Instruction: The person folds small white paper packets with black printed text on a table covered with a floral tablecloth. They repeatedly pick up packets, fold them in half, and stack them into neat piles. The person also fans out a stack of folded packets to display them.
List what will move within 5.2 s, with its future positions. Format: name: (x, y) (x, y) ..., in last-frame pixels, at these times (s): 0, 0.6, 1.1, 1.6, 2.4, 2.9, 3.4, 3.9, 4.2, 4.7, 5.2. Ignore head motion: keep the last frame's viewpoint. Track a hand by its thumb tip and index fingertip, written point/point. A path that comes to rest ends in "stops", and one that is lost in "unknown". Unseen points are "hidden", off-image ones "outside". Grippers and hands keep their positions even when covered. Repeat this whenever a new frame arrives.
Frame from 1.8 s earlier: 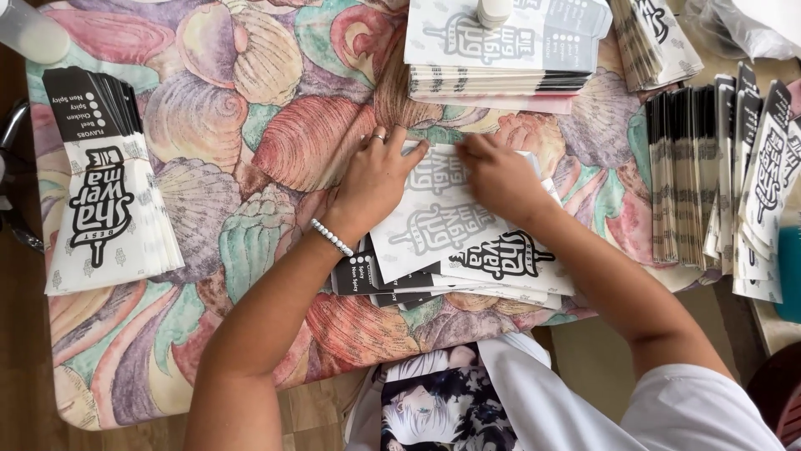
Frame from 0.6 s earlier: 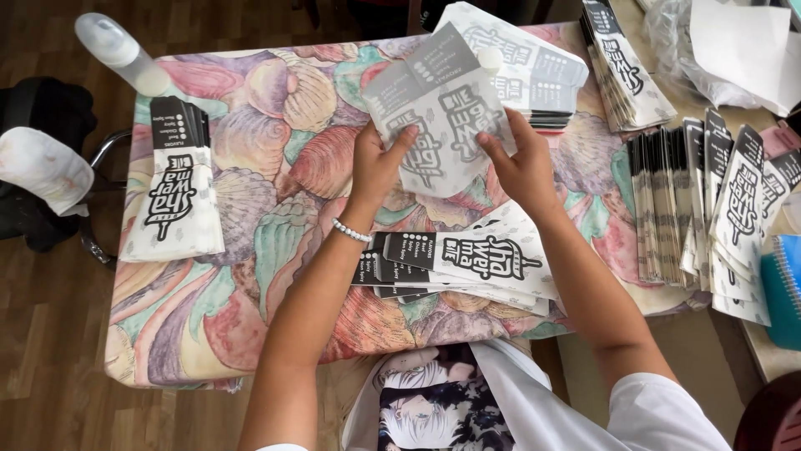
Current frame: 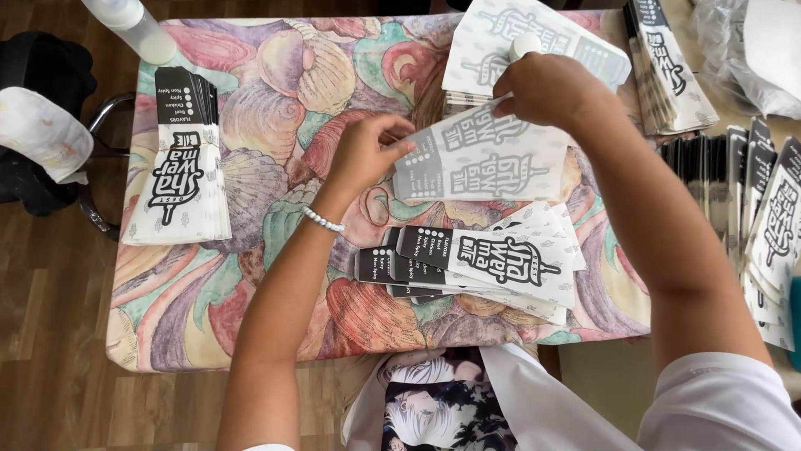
white printed shawarma paper wrapper: (482, 155) (460, 169) (488, 167) (482, 174) stops
left hand: (414, 149)/(415, 135) (399, 154)/(404, 148) (411, 194)/(418, 194) (413, 210)/(413, 206) (414, 210)/(413, 208) (411, 200)/(418, 203) (411, 204)/(421, 203) (413, 200)/(418, 199) (411, 199)/(417, 199) (420, 209)/(429, 197) (410, 204)/(439, 192)
right hand: (495, 112)/(495, 100) (487, 139)/(489, 130) (471, 218)/(464, 214) (456, 203)/(457, 204) (466, 199)/(469, 203) (485, 198)/(488, 203) (504, 198)/(504, 202) (514, 199)/(516, 202) (515, 198)/(518, 201) (484, 202)/(485, 204) (502, 204)/(490, 198)

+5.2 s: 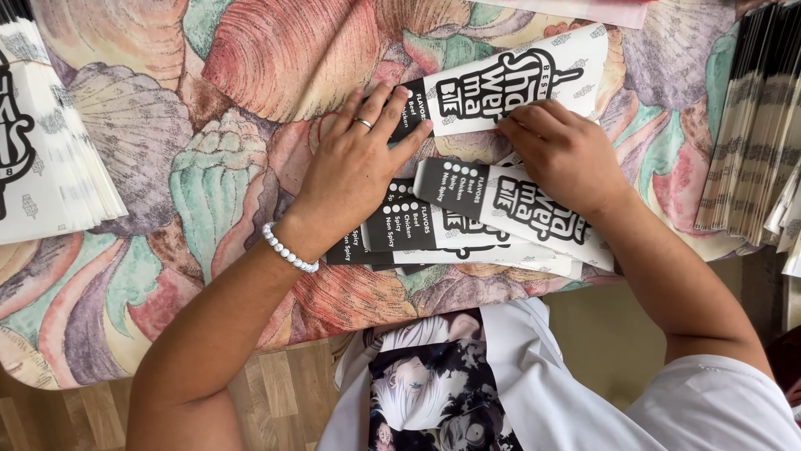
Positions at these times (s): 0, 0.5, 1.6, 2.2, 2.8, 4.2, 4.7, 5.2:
white printed shawarma paper wrapper: (491, 91) (490, 92) (470, 90) (473, 92) (477, 92) (485, 85) (481, 89) (478, 95)
left hand: (387, 143)/(428, 122) (377, 143)/(431, 120) (380, 147)/(446, 125) (391, 156)/(402, 118) (387, 143)/(433, 135) (407, 139)/(425, 127) (400, 142)/(448, 131) (398, 147)/(412, 134)
right hand: (517, 132)/(500, 124) (497, 116)/(482, 99) (538, 85)/(523, 86) (562, 121)/(553, 125) (564, 124)/(532, 118) (450, 88)/(427, 72) (605, 22)/(593, 33) (547, 122)/(535, 125)

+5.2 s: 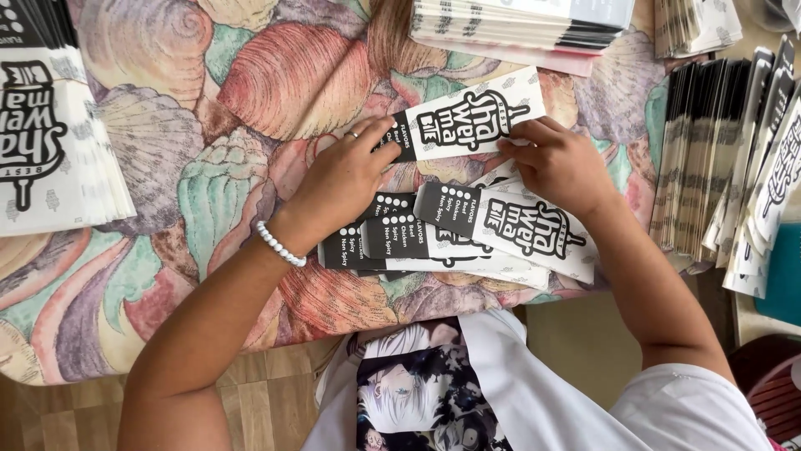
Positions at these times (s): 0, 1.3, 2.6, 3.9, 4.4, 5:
white printed shawarma paper wrapper: (453, 124) (462, 111) (496, 211) hidden hidden hidden
stack of folded black-and-white paper packets: (463, 228) (463, 228) (463, 228) (457, 219) (416, 145) (487, 97)
left hand: (384, 166)/(397, 155) (366, 129)/(360, 102) (430, 336)/(398, 303) (431, 257)/(491, 172) (465, 243)/(528, 181) (519, 211)/(445, 98)
right hand: (512, 148)/(502, 151) (529, 73)/(541, 52) (577, 223)/(574, 207) (511, 243)/(511, 159) (504, 171)/(480, 107) (479, 174)/(495, 123)

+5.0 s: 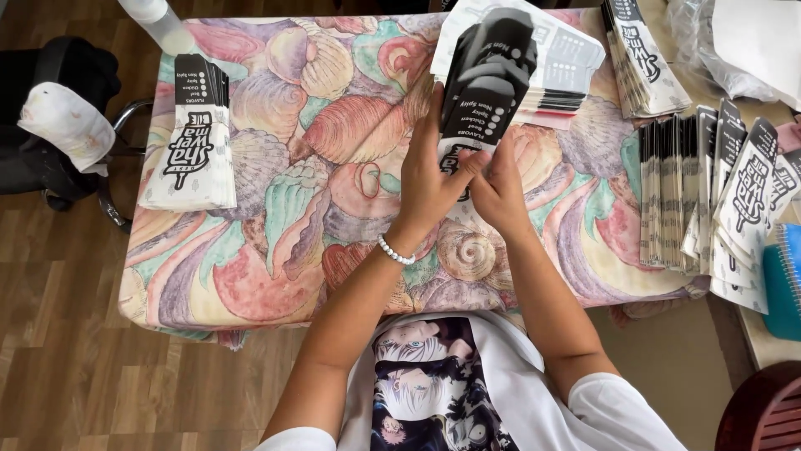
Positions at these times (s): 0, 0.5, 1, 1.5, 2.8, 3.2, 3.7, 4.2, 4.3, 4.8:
stack of folded black-and-white paper packets: (476, 113) (477, 135) (469, 126) (460, 116) (482, 144) (484, 146) (482, 148) (480, 148) (480, 146) (488, 154)
left hand: (486, 157)/(438, 91) (489, 172)/(429, 91) (479, 146)/(434, 92) (466, 149)/(394, 86) (430, 160)/(437, 121) (429, 157)/(432, 148) (430, 156)/(426, 155) (432, 171)/(428, 156) stops
right hand: (466, 149)/(475, 118) (490, 156)/(477, 123) (478, 150)/(491, 108) (476, 140)/(466, 103) (469, 168)/(451, 121) (460, 159)/(452, 145) (487, 159)/(478, 148) (475, 168)/(463, 122) (472, 171)/(457, 116) (451, 142)/(450, 132)

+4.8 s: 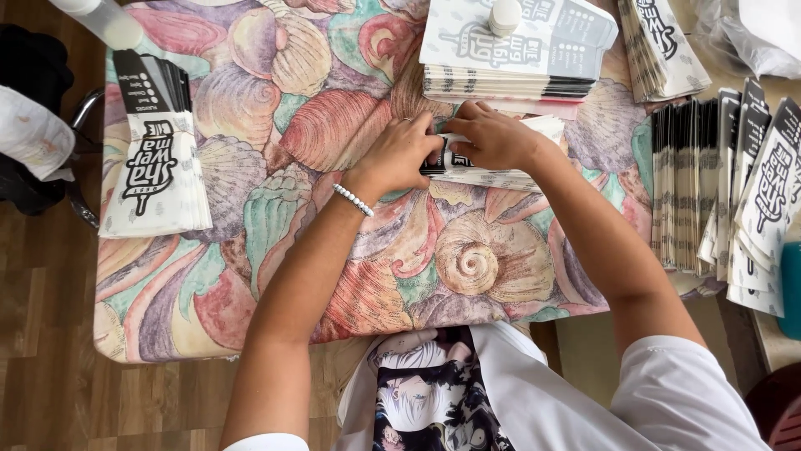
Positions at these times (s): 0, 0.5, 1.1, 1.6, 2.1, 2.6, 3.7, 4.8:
stack of folded black-and-white paper packets: (486, 153) (493, 71) (469, 90) (482, 96) (478, 106) (473, 116) (439, 173) (440, 174)
left hand: (423, 183)/(426, 166) (497, 107)/(424, 40) (490, 117)/(456, 92) (498, 129)/(454, 87) (468, 115)/(459, 129) (472, 123)/(463, 122) (423, 174)/(410, 154) (423, 181)/(414, 160)
right hand: (446, 148)/(444, 134) (506, 93)/(512, 59) (490, 123)/(488, 71) (502, 120)/(481, 107) (495, 112)/(482, 95) (489, 122)/(482, 114) (475, 157)/(484, 133) (481, 150)/(502, 113)

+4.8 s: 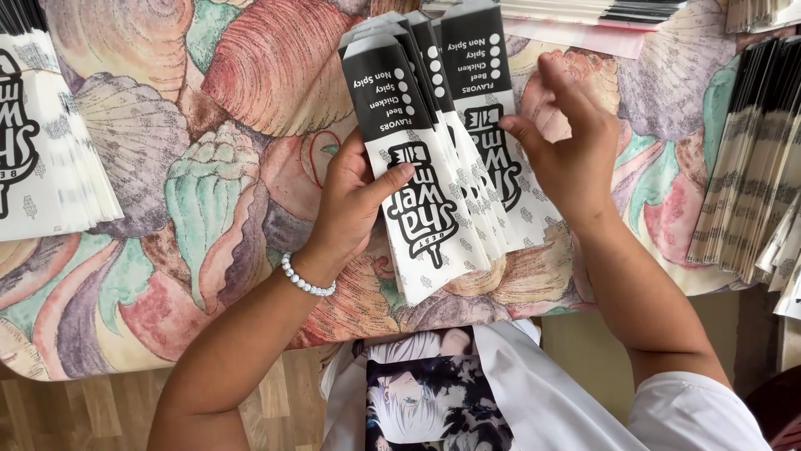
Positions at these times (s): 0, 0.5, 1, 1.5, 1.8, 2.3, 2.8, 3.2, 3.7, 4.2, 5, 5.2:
stack of folded black-and-white paper packets: (438, 157) (437, 159) (437, 167) (437, 163) (437, 164) (440, 165) (440, 167) (444, 167) (451, 170) stops
left hand: (413, 168)/(401, 134) (415, 168)/(403, 135) (418, 171)/(408, 147) (421, 173)/(409, 149) (419, 173)/(410, 150) (419, 171)/(407, 137) (418, 168)/(402, 134) (418, 171)/(403, 127) (420, 172)/(403, 134) (416, 171)/(402, 139) (419, 171)/(405, 144) (422, 173)/(408, 146)
right hand: (500, 121)/(538, 64) (489, 142)/(518, 84) (477, 155)/(488, 101) (485, 146)/(493, 134) (501, 129)/(508, 126) (477, 151)/(489, 97) (477, 154)/(487, 111) (483, 109)/(502, 68) (467, 159)/(473, 125) (491, 123)/(508, 90) (485, 131)/(511, 85) (464, 165)/(474, 113)

